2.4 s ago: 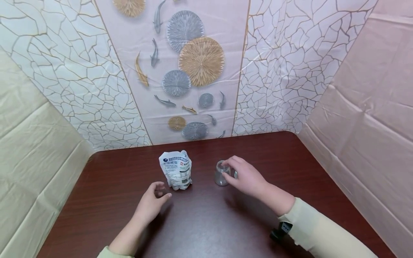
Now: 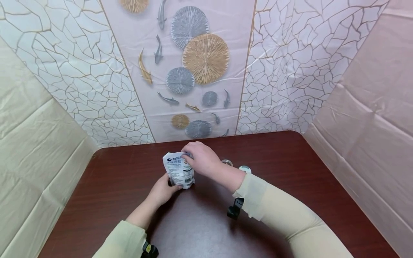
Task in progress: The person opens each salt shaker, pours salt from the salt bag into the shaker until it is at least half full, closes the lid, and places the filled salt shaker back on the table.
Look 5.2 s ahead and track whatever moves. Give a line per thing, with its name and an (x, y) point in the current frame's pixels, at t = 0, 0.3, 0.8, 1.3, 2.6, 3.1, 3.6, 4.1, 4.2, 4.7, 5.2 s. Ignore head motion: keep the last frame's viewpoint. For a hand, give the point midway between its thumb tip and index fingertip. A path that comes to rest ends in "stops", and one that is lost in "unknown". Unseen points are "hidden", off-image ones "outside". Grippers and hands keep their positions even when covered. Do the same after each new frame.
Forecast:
white printed salt bag: (179, 171) (181, 169) (187, 168) (194, 167) (198, 164) (199, 163) (200, 163) (201, 161) stops
left hand: (184, 178) (183, 177) (186, 177) (192, 178) (190, 173) (189, 171) (190, 170) (190, 167) (190, 167) (189, 164) (190, 162)
right hand: (186, 155) (189, 154) (198, 151) (208, 148) (224, 150) (226, 152) (228, 153) stops

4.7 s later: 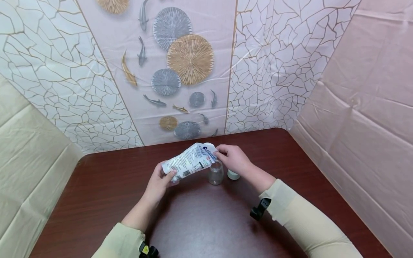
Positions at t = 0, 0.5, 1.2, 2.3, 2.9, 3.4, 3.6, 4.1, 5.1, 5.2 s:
left hand: (178, 166) (179, 164) (180, 162) (181, 159) stops

